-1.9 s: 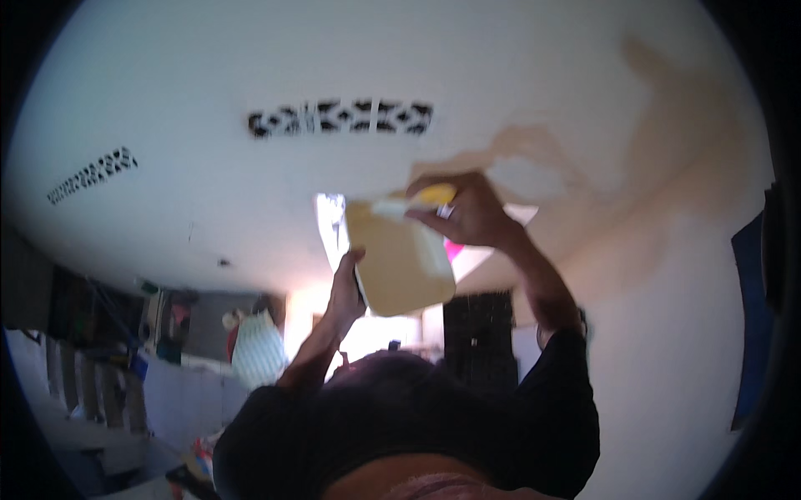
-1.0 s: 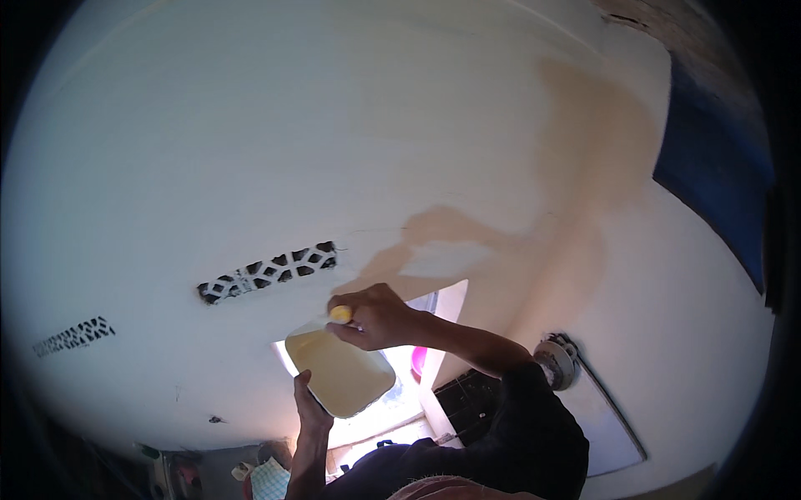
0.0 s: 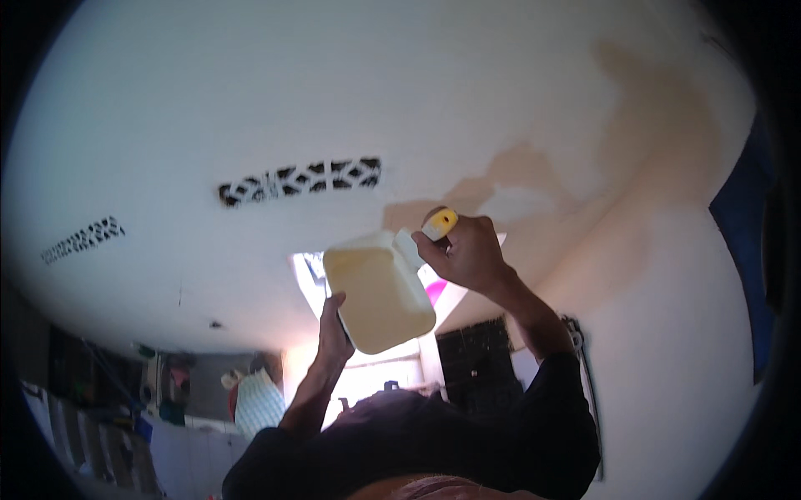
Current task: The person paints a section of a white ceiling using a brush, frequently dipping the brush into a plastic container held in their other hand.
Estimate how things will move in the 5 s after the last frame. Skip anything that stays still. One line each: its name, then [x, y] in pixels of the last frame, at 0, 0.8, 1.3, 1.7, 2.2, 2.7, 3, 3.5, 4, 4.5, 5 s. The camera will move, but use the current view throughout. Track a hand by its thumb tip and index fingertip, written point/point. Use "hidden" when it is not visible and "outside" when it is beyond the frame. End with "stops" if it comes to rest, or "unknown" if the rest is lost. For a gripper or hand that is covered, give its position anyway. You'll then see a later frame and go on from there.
yellow-handled paintbrush: [425, 236] [514, 71] outside outside outside outside outside outside outside hidden [618, 48]
square plastic paint container: [379, 292] [376, 293] [355, 290] [356, 291] [353, 289] [354, 293] [357, 289] [366, 290] [382, 287] [386, 285] [392, 286]
left hand: [339, 293]/[360, 281] [340, 295]/[361, 282] [317, 296]/[337, 279] [319, 297]/[339, 280] [317, 296]/[335, 278] [317, 299]/[336, 281] [319, 296]/[339, 278] [331, 295]/[348, 278] [348, 292]/[362, 275] [350, 289]/[366, 272] [361, 284]/[378, 272]
right hand: [418, 238]/[430, 235] [510, 69]/[506, 65] outside outside outside outside outside outside outside unknown

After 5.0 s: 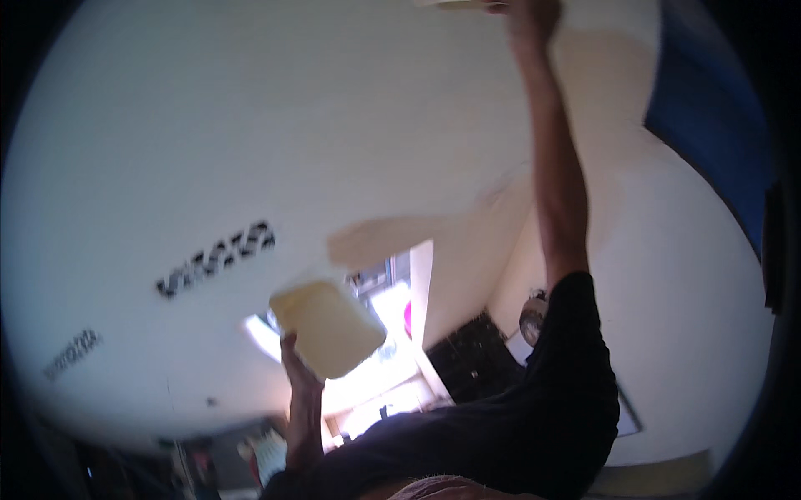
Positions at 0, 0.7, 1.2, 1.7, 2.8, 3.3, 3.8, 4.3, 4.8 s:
yellow-handled paintbrush: [476, 4] [381, 253] [387, 251] [406, 249] [370, 260] [405, 240] [426, 257] [533, 69] outside
square plastic paint container: [327, 324] [389, 311] [395, 313] [394, 312] [394, 311] [393, 313] [392, 313] [385, 304] [376, 294]
left hand: [294, 329]/[312, 312] [351, 312]/[373, 301] [357, 312]/[378, 304] [357, 312]/[379, 304] [356, 312]/[375, 302] [355, 313]/[375, 303] [354, 313]/[375, 305] [348, 310]/[367, 296] [341, 305]/[355, 289]
right hand: outside [378, 257]/[385, 253] [387, 262]/[393, 254] [402, 257]/[403, 246] [362, 258]/[371, 265] [400, 244]/[404, 240] [421, 262]/[425, 250] [540, 60]/[531, 70] outside

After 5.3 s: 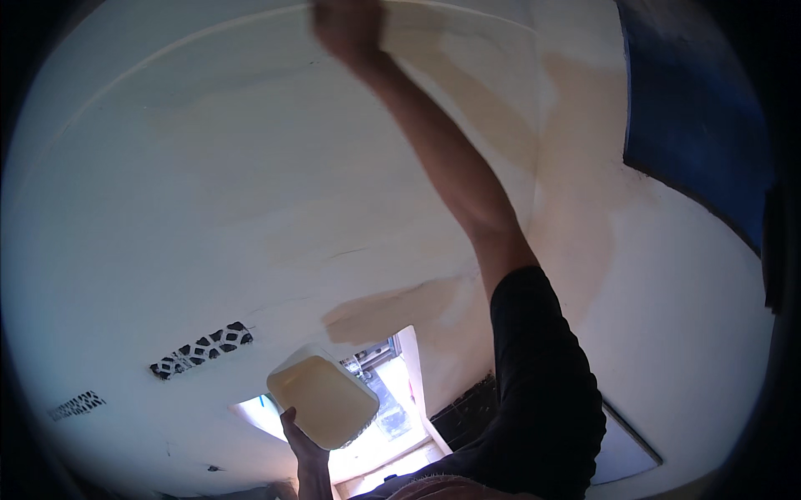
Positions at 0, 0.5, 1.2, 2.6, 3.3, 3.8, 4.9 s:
yellow-handled paintbrush: [432, 5] [423, 10] outside [156, 235] [223, 407] [211, 410] [224, 415]
square plastic paint container: [323, 397] [328, 389] [322, 400] [275, 430] [258, 443] stops
left hand: [292, 408]/[308, 390] [296, 401]/[312, 385] [291, 415]/[307, 398] [248, 437]/[268, 427] [234, 448]/[251, 438] stops
right hand: outside outside/[444, 7] [320, 7]/[330, 3] [133, 209]/[146, 202] [219, 408]/[229, 407] [211, 415]/[214, 410] [218, 412]/[224, 411]

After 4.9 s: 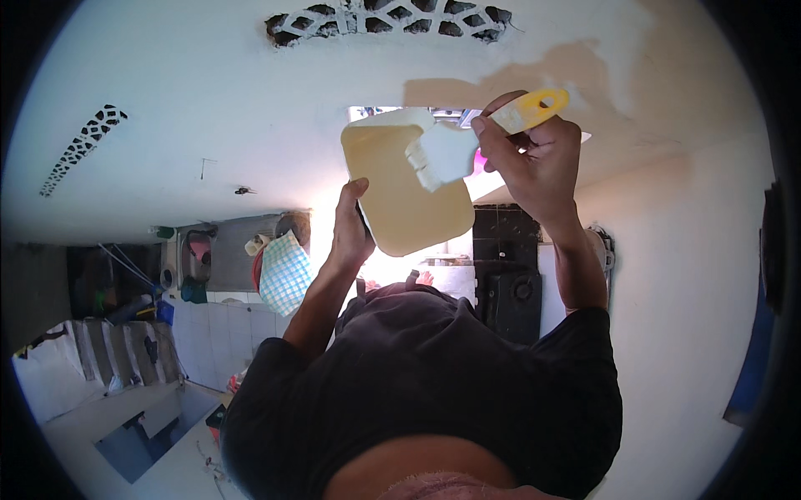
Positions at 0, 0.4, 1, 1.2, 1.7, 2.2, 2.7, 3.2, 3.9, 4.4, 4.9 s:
yellow-handled paintbrush: [484, 135] [456, 189] [500, 137] [509, 135] [416, 117] [391, 199] [452, 149] [397, 179] hidden hidden hidden
square plastic paint container: [407, 182] [412, 175] [431, 180] [430, 182] [407, 185] [375, 169] [375, 176] [372, 161] [340, 177] [340, 174] [327, 163]
left hand: [363, 180]/[390, 171] [374, 175]/[400, 163] [387, 183]/[409, 169] [386, 188]/[408, 175] [362, 187]/[386, 175] [332, 174]/[363, 159] [330, 181]/[353, 168] [334, 167]/[364, 155] [296, 186]/[323, 167] [297, 181]/[323, 162] [282, 175]/[310, 148]
right hand: [475, 126]/[480, 127] [452, 185]/[451, 180] [487, 143]/[503, 137] [494, 138]/[511, 129] [425, 134]/[426, 116] [387, 193]/[390, 185] [452, 144]/[457, 147] [385, 183]/[393, 181] unknown

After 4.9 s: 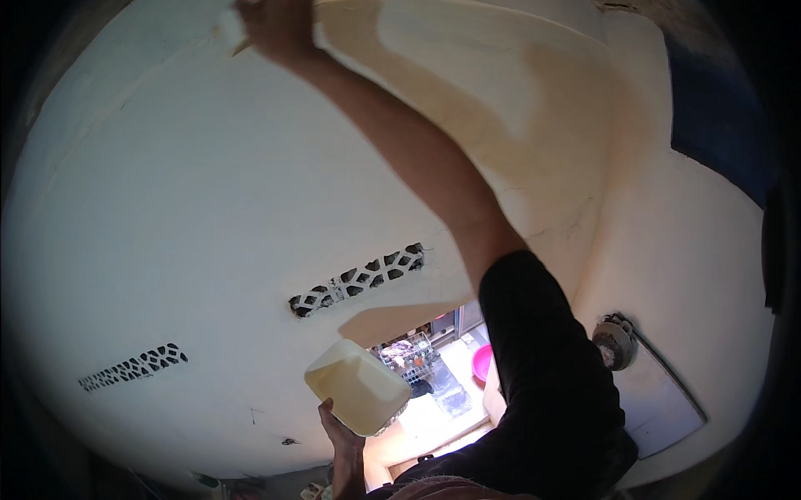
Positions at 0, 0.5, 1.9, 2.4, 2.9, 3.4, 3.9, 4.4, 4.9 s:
yellow-handled paintbrush: [237, 25] hidden [313, 44] [489, 145] [406, 343] [407, 331] [403, 342] [421, 348] [430, 343]
square plastic paint container: [357, 387] [371, 387] [374, 390] [398, 380] [413, 384] [414, 385] [420, 388] [413, 382] [411, 382]
left hand: [329, 400]/[342, 382] [340, 401]/[353, 384] [345, 398]/[360, 381] [363, 390]/[381, 379] [380, 393]/[399, 381] [380, 393]/[397, 381] [385, 394]/[403, 384] [380, 389]/[401, 378] [377, 390]/[396, 380]
right hand: [245, 5]/[262, 8] outside [324, 2]/[341, 8] [485, 125]/[487, 138] [401, 342]/[410, 340] [404, 333]/[411, 328] [405, 348]/[405, 338] [418, 346]/[419, 342] [427, 337]/[428, 337]

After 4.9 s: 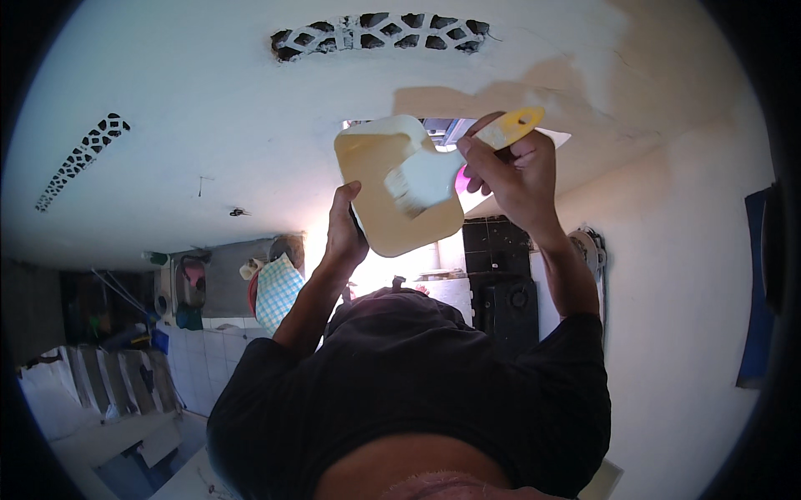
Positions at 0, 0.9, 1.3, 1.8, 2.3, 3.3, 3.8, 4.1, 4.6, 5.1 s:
yellow-handled paintbrush: [462, 155] [429, 193] [479, 146] [431, 186] hidden hidden hidden hidden hidden hidden
square plastic paint container: [398, 186] [399, 181] [403, 185] [392, 180] [366, 181] [311, 180] [328, 176] [330, 178] [343, 180] [346, 186]
left hand: [353, 182]/[381, 175] [360, 178]/[387, 170] [358, 182]/[385, 174] [354, 179]/[381, 168] [322, 185]/[347, 171] [270, 187]/[295, 164] [290, 179]/[316, 161] [285, 186]/[312, 165] [301, 183]/[329, 169] [301, 189]/[330, 175]
right hand: [462, 143]/[462, 144] [422, 192]/[425, 187] [470, 143]/[476, 141] [424, 186]/[431, 181] unknown

